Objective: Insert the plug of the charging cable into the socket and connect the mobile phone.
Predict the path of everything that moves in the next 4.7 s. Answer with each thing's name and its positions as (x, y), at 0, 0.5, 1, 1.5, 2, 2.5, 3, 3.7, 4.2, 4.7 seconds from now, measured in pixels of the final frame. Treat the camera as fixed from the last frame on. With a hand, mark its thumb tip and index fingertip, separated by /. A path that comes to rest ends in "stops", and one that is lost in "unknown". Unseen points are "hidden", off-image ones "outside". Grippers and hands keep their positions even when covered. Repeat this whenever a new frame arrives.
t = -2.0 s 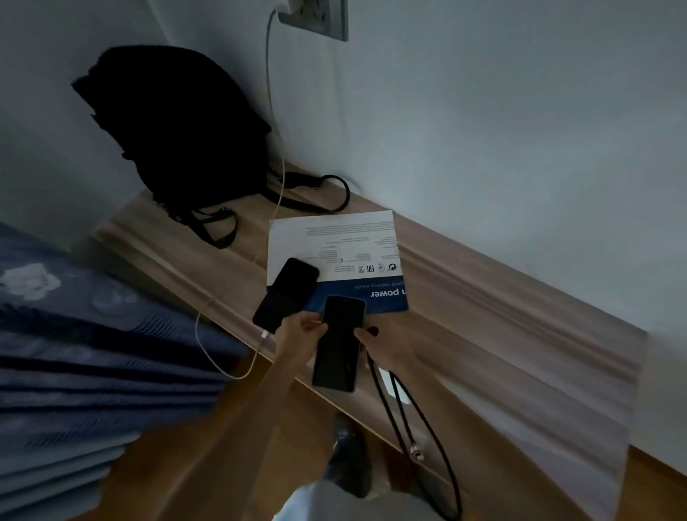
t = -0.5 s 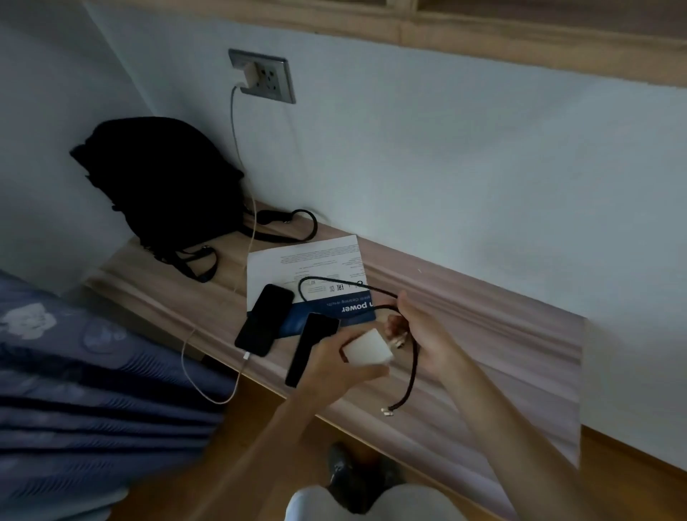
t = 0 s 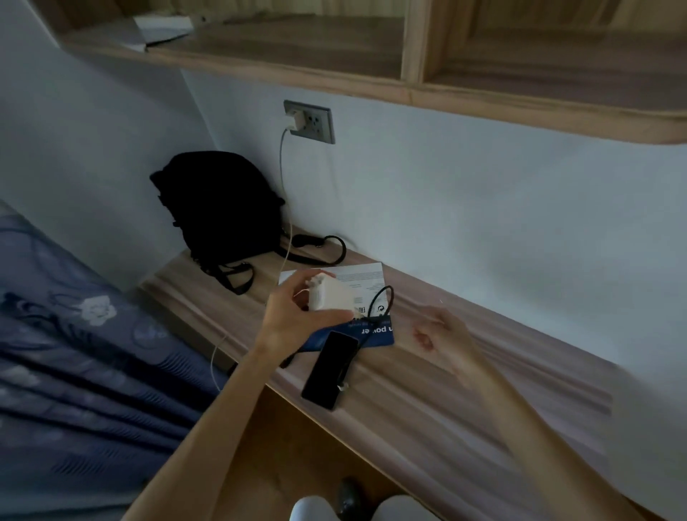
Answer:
white charger plug: (332, 298) (315, 203) (281, 179) (294, 148) (306, 139) (307, 140) (299, 130) (298, 116) (303, 116) (300, 121)
black charging cable: (378, 309) (367, 321) (299, 283) (300, 249) (307, 238) (307, 241) (296, 215) (292, 209) (297, 208) (298, 211)
left hand: (349, 319)/(332, 282) (334, 202)/(313, 175) (286, 167)/(276, 168) (288, 155)/(287, 148) (300, 144)/(303, 138) (302, 143)/(304, 139) (297, 121)/(299, 141) (298, 111)/(297, 126) (300, 112)/(301, 129) (277, 120)/(300, 155)
right hand: (419, 327)/(416, 315) (333, 284)/(329, 260) (277, 197)/(285, 167) (285, 162)/(300, 140) (301, 152)/(311, 139) (304, 156)/(312, 144) (300, 150)/(304, 137) (293, 125)/(302, 146) (296, 127)/(308, 149) (310, 161)/(311, 157)

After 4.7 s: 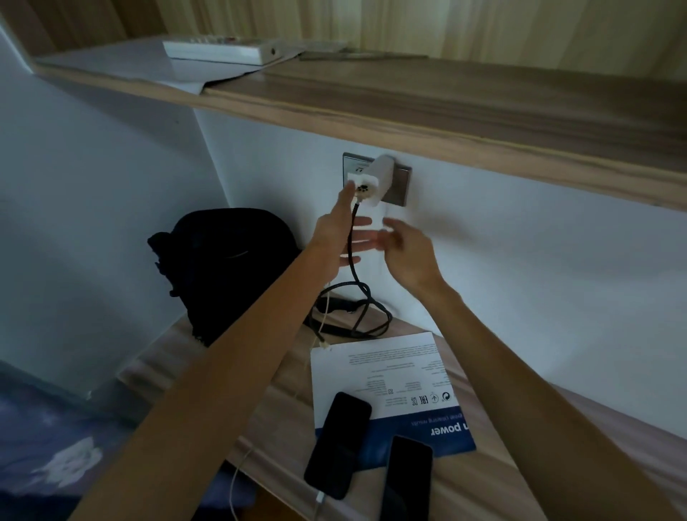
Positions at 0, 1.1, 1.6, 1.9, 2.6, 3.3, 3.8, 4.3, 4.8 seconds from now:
black charging cable: (364, 292) (381, 386) (413, 466) outside outside outside (362, 444) (331, 471) (334, 461)
left hand: (353, 183)/(371, 223) (394, 471)/(399, 465) outside outside outside outside (406, 516)/(418, 510) outside/(387, 485) (458, 513)/(404, 484)
right hand: (384, 231)/(379, 223) (395, 450)/(393, 447) outside outside outside outside outside outside outside

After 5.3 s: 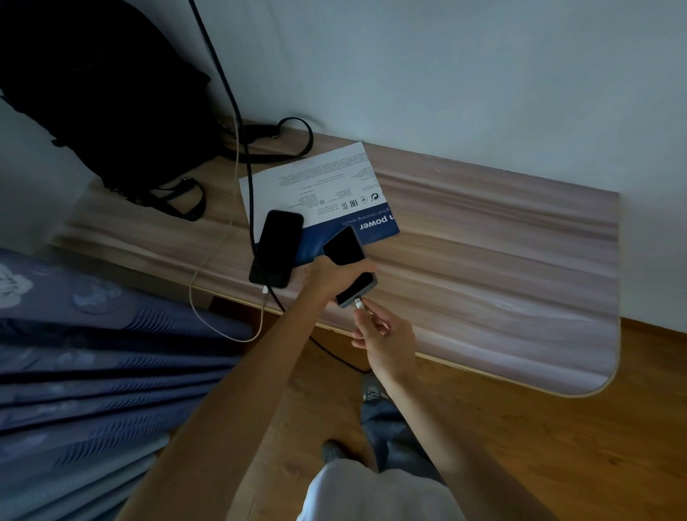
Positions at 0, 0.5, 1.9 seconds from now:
black charging cable: (253, 247) (255, 244) (253, 220)
left hand: (374, 264)/(348, 268) (376, 263)/(351, 267) (362, 295)/(327, 263)
right hand: (357, 313)/(362, 295) (361, 308)/(364, 295) (389, 287)/(396, 278)

